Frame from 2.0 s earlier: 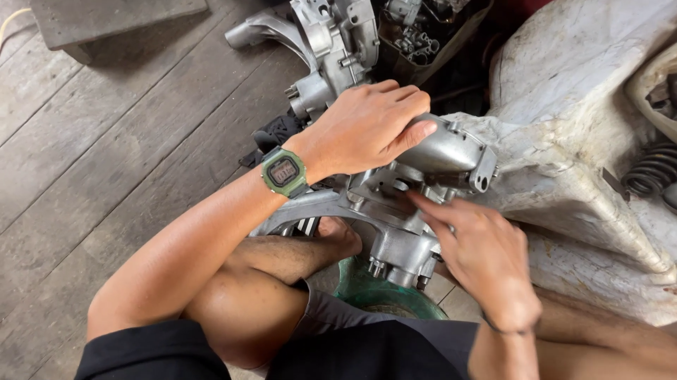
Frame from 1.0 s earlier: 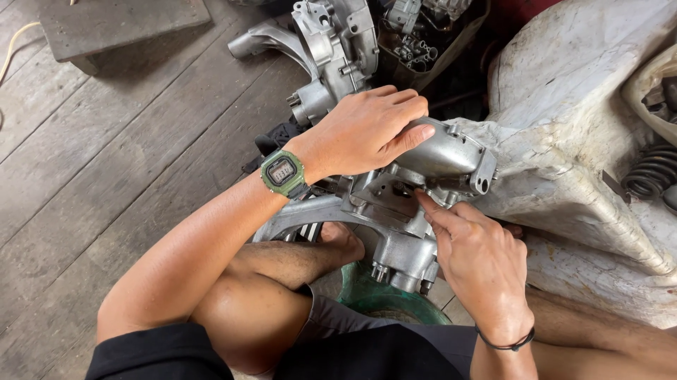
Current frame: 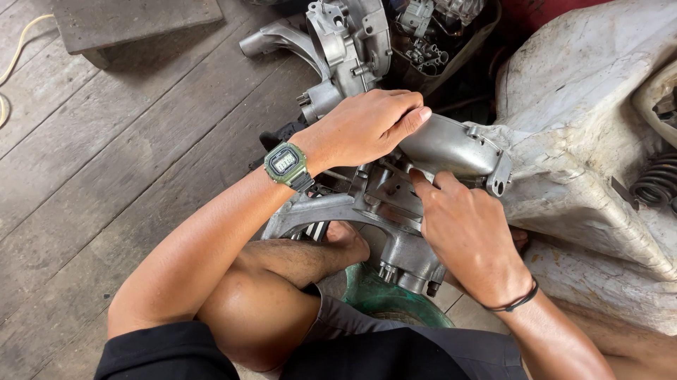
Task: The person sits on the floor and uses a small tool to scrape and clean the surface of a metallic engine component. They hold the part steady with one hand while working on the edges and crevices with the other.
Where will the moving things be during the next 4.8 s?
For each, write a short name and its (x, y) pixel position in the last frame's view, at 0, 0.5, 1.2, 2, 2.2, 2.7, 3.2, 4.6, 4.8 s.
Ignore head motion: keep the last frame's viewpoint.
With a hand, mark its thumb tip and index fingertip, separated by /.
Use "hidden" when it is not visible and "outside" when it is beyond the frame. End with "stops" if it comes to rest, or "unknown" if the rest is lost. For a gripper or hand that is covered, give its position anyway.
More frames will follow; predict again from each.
left hand: (426, 115)/(396, 132) (423, 110)/(403, 134) (424, 115)/(398, 133) (426, 115)/(401, 128) (426, 116)/(403, 129) (428, 115)/(409, 127) (424, 110)/(403, 129) stops
right hand: (435, 201)/(419, 184) (426, 201)/(419, 208) (406, 212)/(407, 205) (344, 239)/(330, 241) (336, 231)/(323, 235) (338, 235)/(318, 240) (339, 238)/(325, 246) (338, 245)/(334, 253) (335, 243)/(332, 252)

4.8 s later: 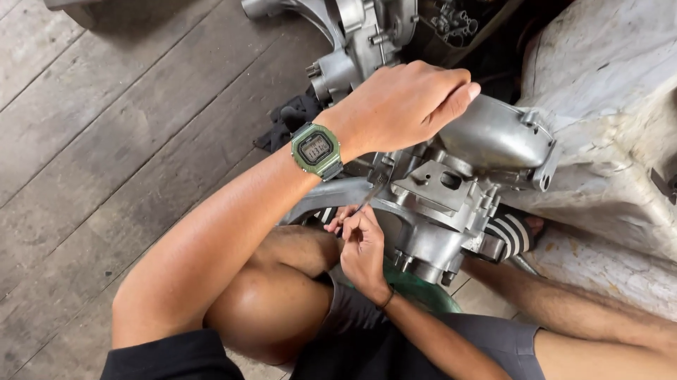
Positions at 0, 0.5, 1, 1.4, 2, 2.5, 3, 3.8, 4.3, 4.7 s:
silver engine crankcase: (442, 184) (444, 185) (444, 185) (445, 188) (444, 189) (448, 187) stops
small metal scraping tool: (366, 202) (365, 202) (366, 205) (366, 206) (365, 208) (383, 243) (394, 237) (389, 231) (378, 232) (397, 239)
right hand: (349, 232)/(348, 243) (346, 225)/(345, 242) (349, 225)/(346, 241) (351, 224)/(344, 236) (356, 229)/(343, 235) (387, 269)/(381, 274) (381, 254)/(380, 255) (378, 246)/(374, 249) (372, 256)/(369, 255) (382, 258)/(380, 259)

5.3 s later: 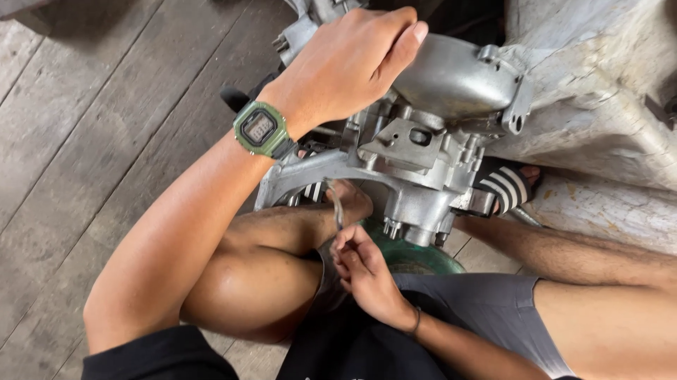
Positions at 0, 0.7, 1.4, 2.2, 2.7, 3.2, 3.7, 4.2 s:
silver engine crankcase: (413, 141) (409, 145) (410, 144) (409, 148) (410, 147) (406, 145) (411, 146) (430, 149)
small metal scraping tool: (338, 215) (393, 222) (390, 221) (420, 243) (410, 207) (422, 221) (444, 227) (447, 218)
left hand: (418, 38)/(391, 67) (414, 40)/(388, 68) (416, 38)/(387, 67) (416, 39)/(388, 67) (414, 38)/(389, 64) (412, 39)/(389, 64) (410, 39)/(386, 64) (451, 58)/(424, 59)
right hand: (342, 248)/(340, 252) (388, 245)/(385, 240) (387, 235)/(381, 232) (438, 249)/(424, 240) (426, 222)/(427, 220) (442, 231)/(441, 227) (470, 237)/(469, 231) (484, 238)/(466, 216)

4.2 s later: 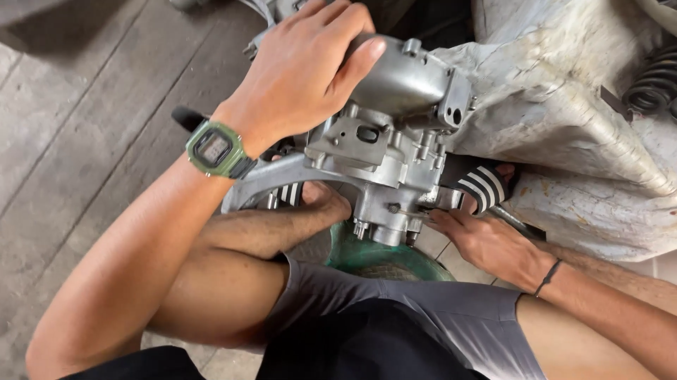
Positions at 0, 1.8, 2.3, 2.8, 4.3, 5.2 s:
silver engine crankcase: (370, 140) (364, 143) (363, 142) (362, 137) (378, 132) (380, 130)
small metal scraping tool: (417, 214) (424, 214) (427, 211) (431, 199) (433, 200) (443, 186)
left hand: (377, 46)/(358, 49) (381, 58)/(345, 70) (378, 60)/(348, 62) (376, 51)/(353, 50) (377, 53)/(356, 47) (383, 51)/(355, 50)
right hand: (453, 233)/(435, 211) (456, 224)/(420, 218) (445, 215)/(425, 200) (444, 218)/(441, 198) (436, 234)/(441, 200) (454, 216)/(450, 185)

